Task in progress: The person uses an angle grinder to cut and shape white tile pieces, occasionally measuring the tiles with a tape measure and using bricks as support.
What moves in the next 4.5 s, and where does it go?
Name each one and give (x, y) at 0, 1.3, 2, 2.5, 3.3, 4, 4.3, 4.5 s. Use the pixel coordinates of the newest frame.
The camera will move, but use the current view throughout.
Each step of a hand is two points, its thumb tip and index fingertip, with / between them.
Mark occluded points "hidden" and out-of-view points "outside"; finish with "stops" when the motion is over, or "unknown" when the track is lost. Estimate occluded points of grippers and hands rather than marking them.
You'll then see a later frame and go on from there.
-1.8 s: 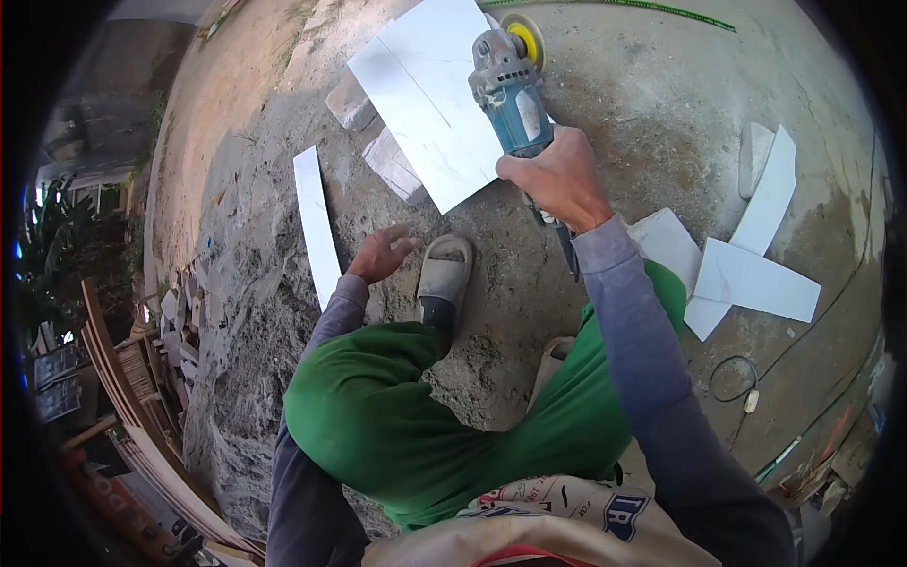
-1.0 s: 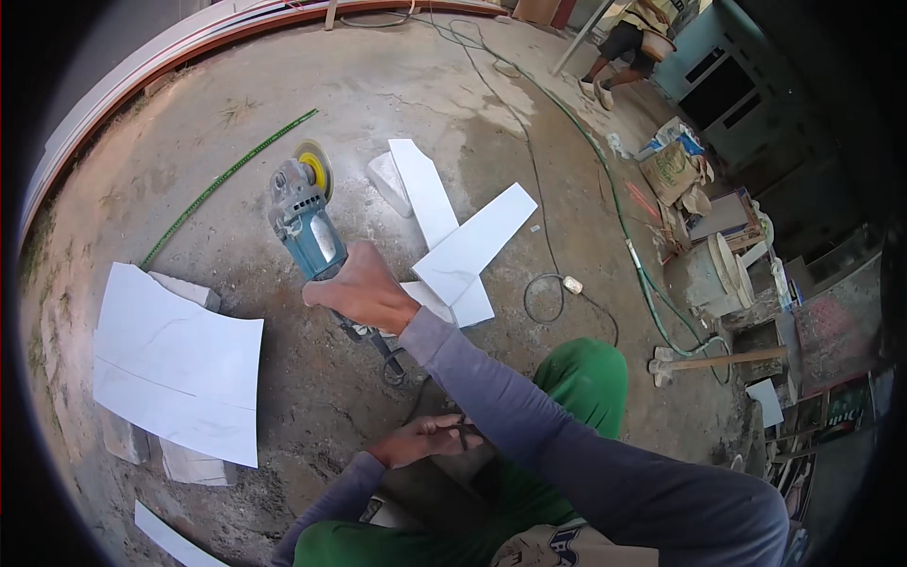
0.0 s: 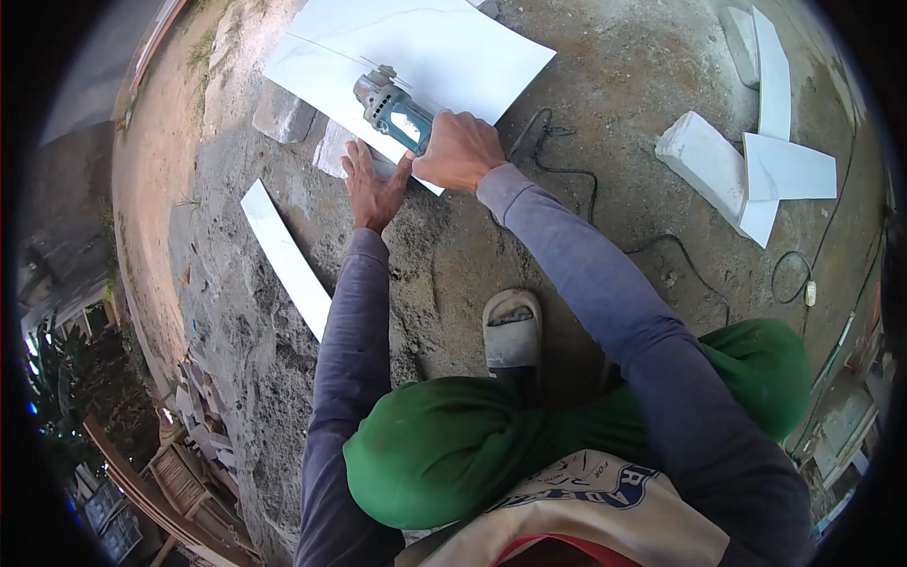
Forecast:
teal angle grinder: (398, 113) (394, 113) (394, 115) (400, 119) (416, 129) (429, 137) (436, 141) (442, 144)
right hand: (427, 162)/(442, 149) (418, 164)/(436, 147) (413, 163)/(439, 148) (424, 166)/(443, 152) (453, 179)/(464, 167) (469, 188)/(477, 175) (476, 193)/(486, 180) (480, 196)/(492, 183)

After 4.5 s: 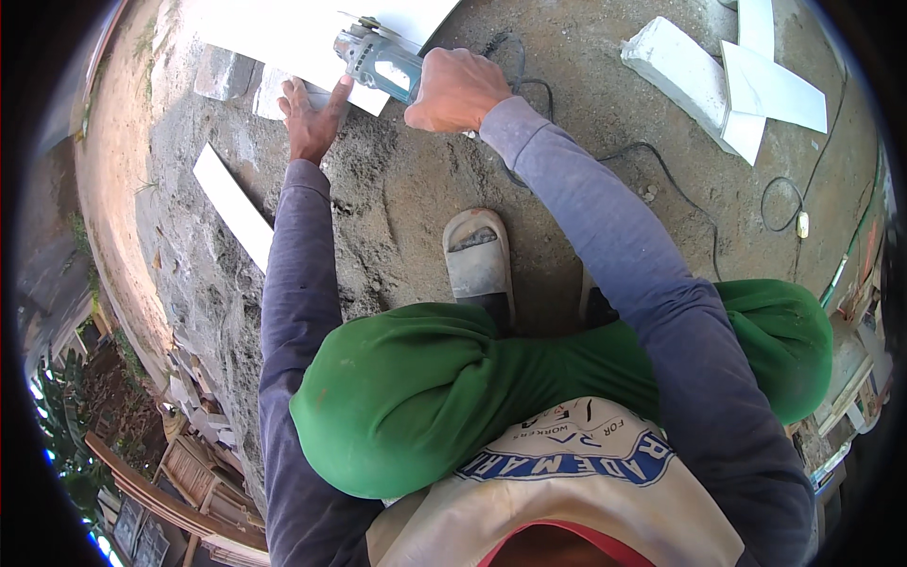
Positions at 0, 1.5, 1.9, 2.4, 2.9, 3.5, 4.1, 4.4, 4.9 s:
teal angle grinder: (380, 62) (399, 73) (403, 74) (414, 80) (413, 79) (367, 52) (287, 22) (259, 16) (231, 14)
left hand: (352, 82)/(292, 78) (354, 81)/(293, 80) (354, 81)/(294, 79) (354, 80)/(293, 79) (354, 80)/(293, 79) (356, 83)/(298, 80) (302, 61)/(275, 69) stops
right hand: (426, 110)/(440, 97) (450, 123)/(460, 112) (454, 125)/(466, 114) (463, 133)/(480, 122) (464, 132)/(474, 119) (416, 100)/(428, 87) (319, 50)/(341, 39) (284, 38)/(303, 25) (251, 30)/(268, 15)

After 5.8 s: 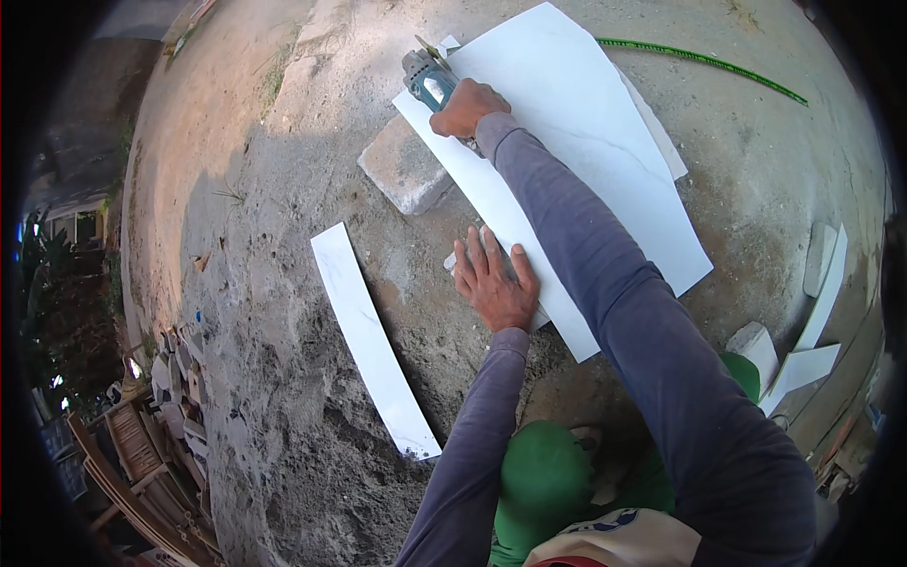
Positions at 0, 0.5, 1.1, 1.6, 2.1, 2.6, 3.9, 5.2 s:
teal angle grinder: (431, 81) (426, 77) (432, 79) (436, 86) (442, 91) (446, 96) (463, 116) (480, 138)
right hand: (443, 124)/(460, 107) (436, 120)/(453, 101) (446, 126)/(460, 107) (448, 132)/(463, 113) (453, 139)/(471, 119) (459, 145)/(476, 126) (477, 166)/(494, 145) (493, 194)/(512, 172)

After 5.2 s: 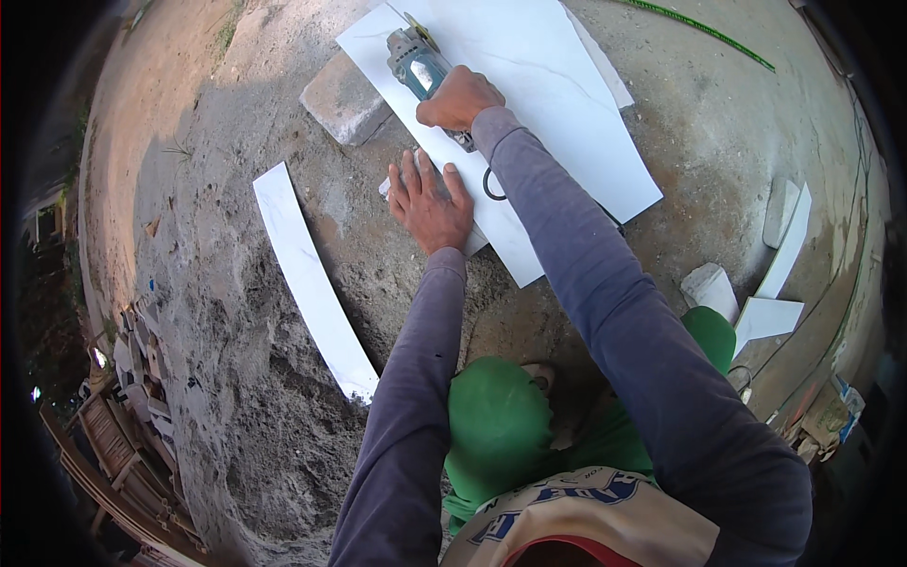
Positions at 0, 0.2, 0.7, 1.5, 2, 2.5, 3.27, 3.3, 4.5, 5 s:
teal angle grinder: (419, 65) (422, 64) (426, 72) (435, 83) (440, 90) (445, 95) (457, 106) (458, 106) (473, 127) (480, 138)
right hand: (430, 117)/(452, 99) (431, 114)/(451, 98) (437, 123)/(457, 107) (447, 134)/(463, 122) (454, 142)/(472, 129) (460, 149)/(474, 138) (468, 161)/(486, 150) (470, 160)/(487, 152) (493, 193)/(507, 190) (501, 198)/(511, 193)

